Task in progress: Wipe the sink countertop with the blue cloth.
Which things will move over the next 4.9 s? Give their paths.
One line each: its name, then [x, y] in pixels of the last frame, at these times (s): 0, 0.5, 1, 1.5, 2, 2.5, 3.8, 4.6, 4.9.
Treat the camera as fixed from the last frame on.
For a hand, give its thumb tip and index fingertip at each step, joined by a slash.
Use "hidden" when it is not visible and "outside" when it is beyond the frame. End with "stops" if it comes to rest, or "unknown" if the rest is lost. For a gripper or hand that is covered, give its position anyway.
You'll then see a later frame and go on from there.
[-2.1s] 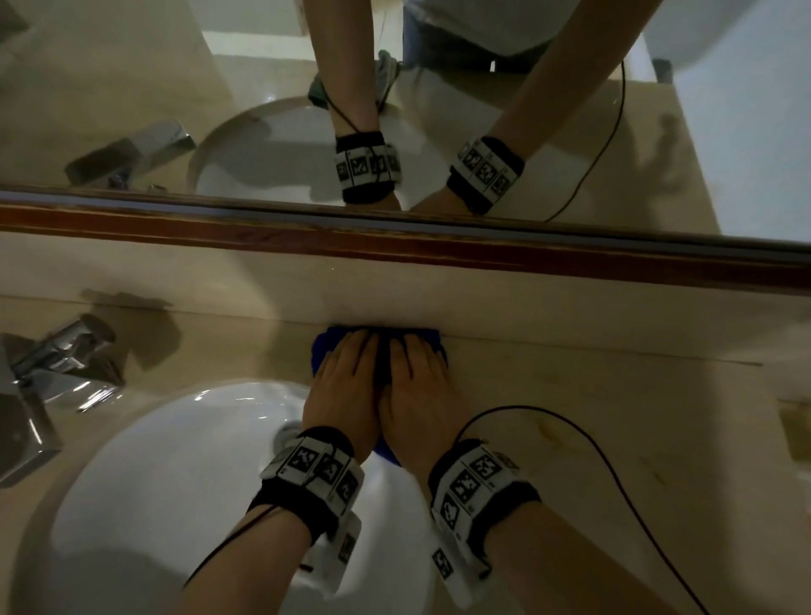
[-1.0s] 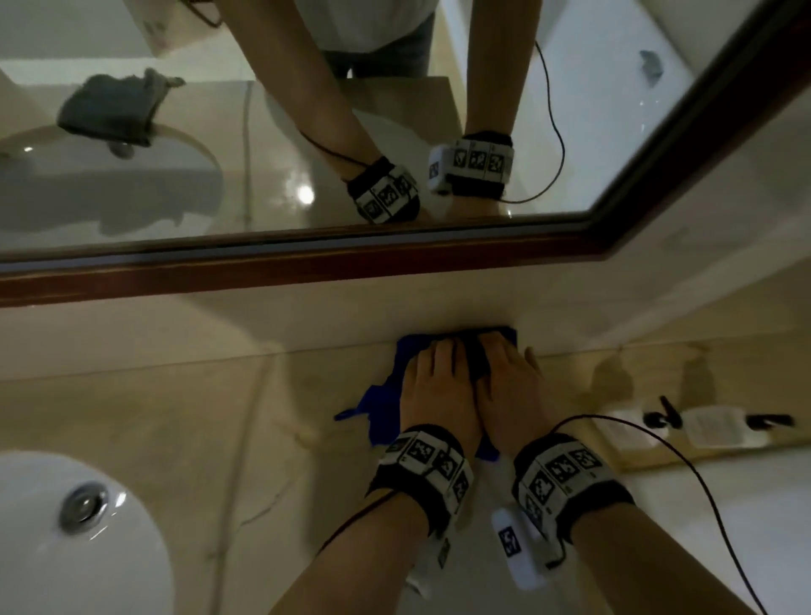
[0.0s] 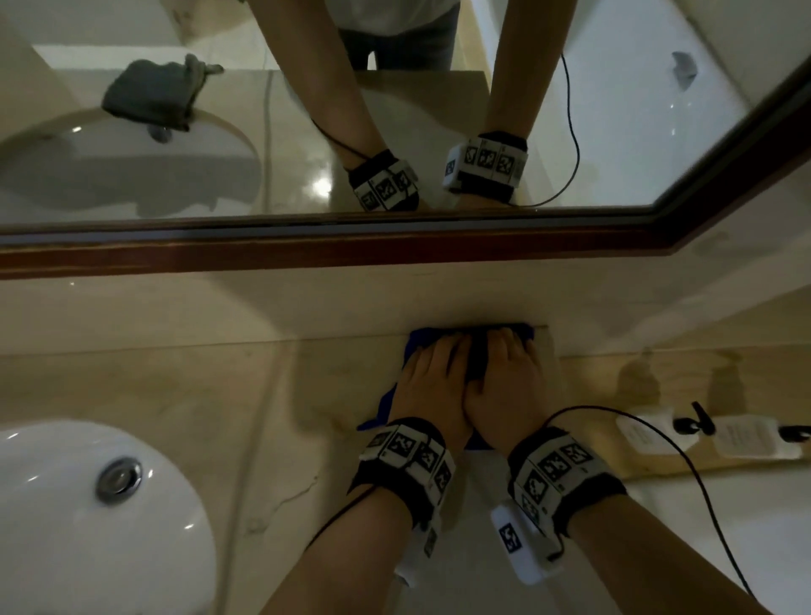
blue cloth: [464, 378] [259, 393] [81, 386] [101, 398] [256, 454] [357, 539] outside outside outside
left hand: [483, 391]/[466, 341] [270, 396]/[262, 342] [73, 408]/[82, 353] [108, 417]/[105, 364] [284, 471]/[266, 402] [400, 568]/[356, 485] outside outside outside
right hand: [473, 370]/[483, 347] [264, 393]/[288, 352] [91, 442]/[122, 383] [124, 417]/[139, 373] [291, 454]/[294, 399] [381, 539]/[386, 473] outside outside outside

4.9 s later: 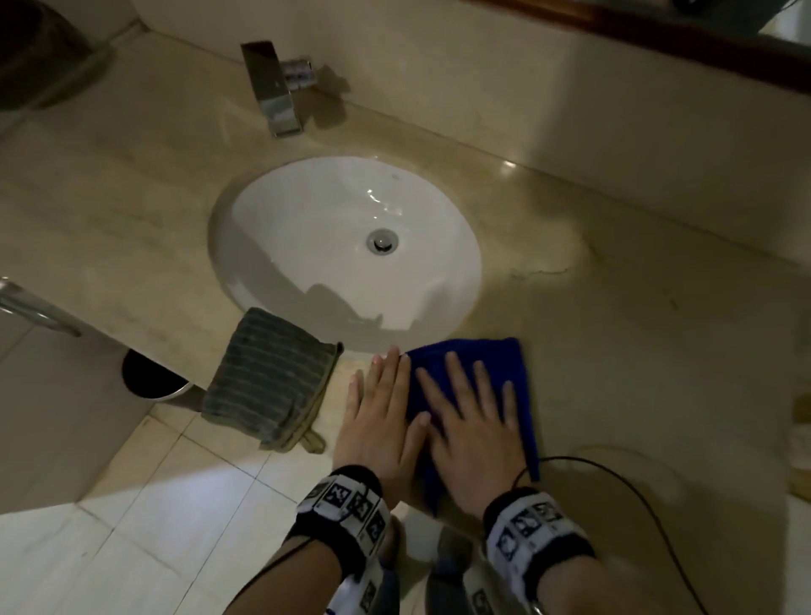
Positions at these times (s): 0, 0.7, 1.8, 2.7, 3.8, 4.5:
blue cloth: [471, 406] [499, 425] [543, 372] [564, 458] [711, 597] [575, 525]
left hand: [426, 413]/[405, 355] [425, 424]/[410, 374] [426, 426]/[409, 375] [424, 428]/[407, 374] [428, 424]/[413, 366] [420, 425]/[411, 368]
right hand: [423, 427]/[429, 371] [464, 427]/[468, 377] [495, 359]/[526, 321] [527, 460]/[541, 409] [637, 539]/[689, 518] [519, 482]/[567, 459]

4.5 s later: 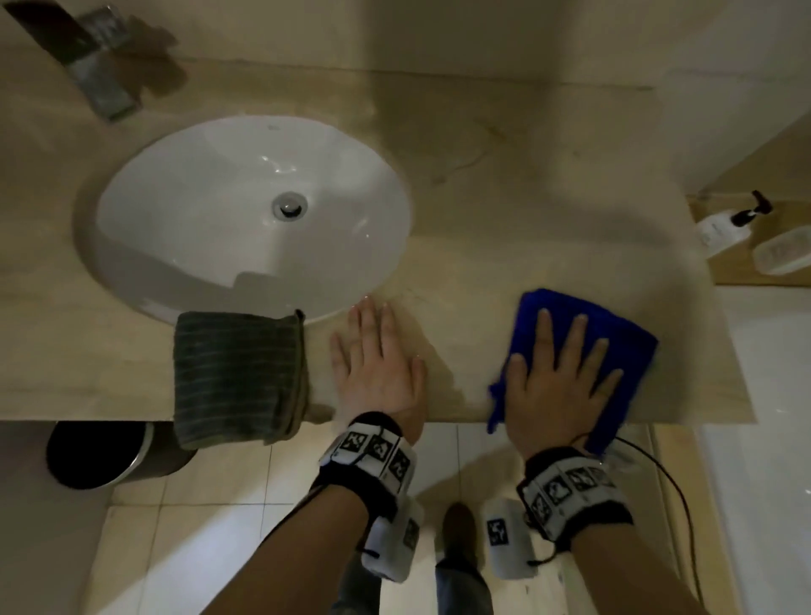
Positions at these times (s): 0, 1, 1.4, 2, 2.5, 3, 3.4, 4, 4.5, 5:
blue cloth: [577, 365] [368, 367] [397, 377] [422, 345] [430, 304] [456, 184] [475, 134] [387, 91] [241, 81] [306, 88]
left hand: [414, 347]/[381, 300] [354, 380]/[365, 346] [455, 390]/[423, 332] [480, 349]/[455, 290] [482, 336]/[473, 274] [483, 239]/[492, 169] [494, 190]/[492, 121] [410, 127]/[413, 86] [273, 117]/[266, 95] [340, 122]/[330, 86]
right hand: [519, 355]/[548, 317] [399, 368]/[401, 321] [501, 399]/[484, 390] [543, 371]/[520, 363] [459, 314]/[459, 278] [450, 196]/[489, 167] [467, 139]/[497, 112] [369, 69]/[403, 71] [210, 71]/[252, 63] [300, 87]/[318, 72]

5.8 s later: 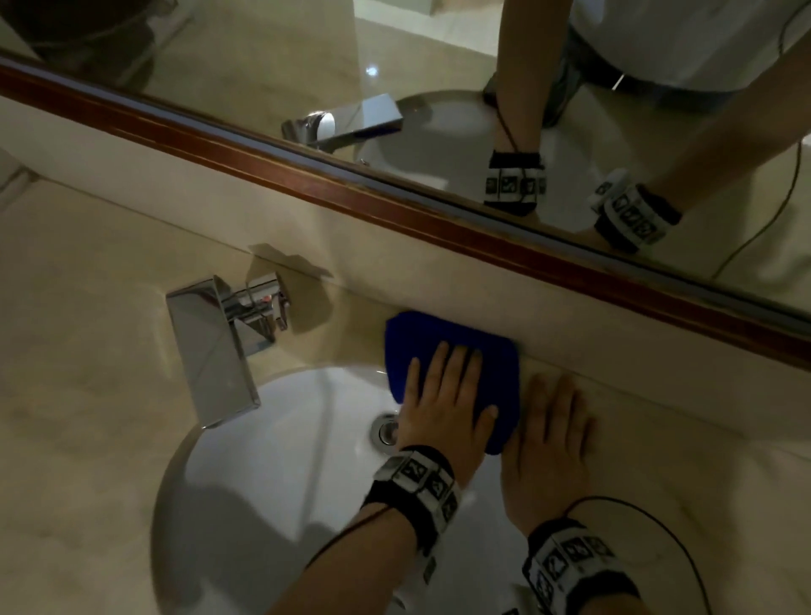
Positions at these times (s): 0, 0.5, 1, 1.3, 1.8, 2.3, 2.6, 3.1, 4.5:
blue cloth: [452, 374] [358, 340] [329, 321] [330, 336] [289, 367] [167, 417] [44, 437] outside [162, 393]
left hand: [489, 406]/[469, 363] [400, 347]/[364, 314] [361, 316]/[313, 296] [354, 341]/[329, 310] [281, 393]/[284, 355] [194, 438]/[173, 384] [66, 454]/[63, 398] [15, 467]/[20, 406] [165, 434]/[186, 380]
right hand: [517, 429]/[543, 389] [512, 428]/[544, 384] [513, 427]/[544, 383] [513, 427]/[542, 384] [514, 428]/[544, 385] [506, 435]/[542, 396] [205, 514]/[241, 464] [178, 488]/[235, 464] [162, 519]/[208, 479]

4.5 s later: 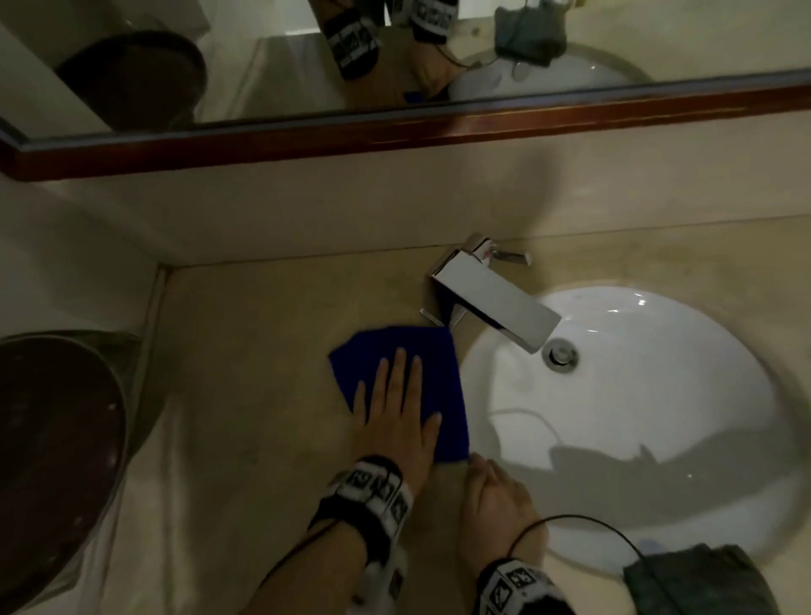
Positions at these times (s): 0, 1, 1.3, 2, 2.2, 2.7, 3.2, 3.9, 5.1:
blue cloth: [403, 387] [363, 481] [334, 496] [318, 479] [315, 370] [323, 456] [369, 373] [375, 325] [350, 323]
left hand: [433, 413]/[410, 372] [392, 518]/[366, 460] [367, 522]/[340, 467] [355, 494]/[321, 447] [350, 377]/[312, 342] [359, 473]/[331, 426] [404, 390]/[376, 349] [410, 339]/[381, 297] [373, 333]/[370, 290]
right hand: [468, 480]/[473, 440] [482, 484]/[481, 463] [484, 484]/[481, 457] [478, 481]/[470, 454] [479, 473]/[470, 449] [477, 467]/[467, 448] [472, 463]/[470, 435] [478, 462]/[469, 439] [396, 364]/[408, 341]

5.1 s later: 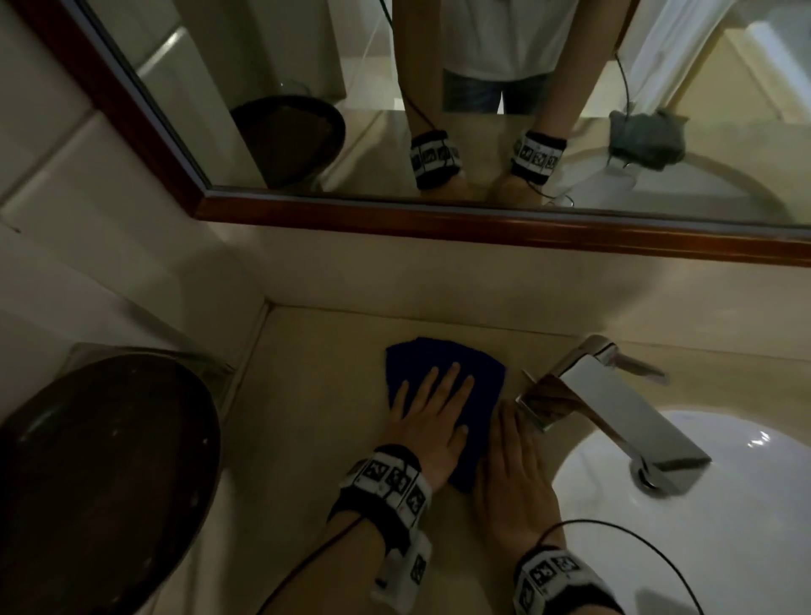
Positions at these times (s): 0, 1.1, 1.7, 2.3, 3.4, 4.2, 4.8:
blue cloth: [442, 399] [366, 358] [315, 340] [305, 366] [310, 572] [355, 528] [355, 532]
left hand: [465, 416]/[468, 369] [398, 357]/[375, 325] [348, 330]/[310, 317] [341, 366]/[298, 344] [357, 578]/[318, 512] [401, 549]/[370, 500] [401, 571]/[368, 505]
right hand: [482, 455]/[493, 429] [475, 456]/[494, 418] [475, 457]/[493, 414] [477, 459]/[495, 417] [446, 503]/[483, 428] [427, 563]/[466, 443] [429, 569]/[467, 446]

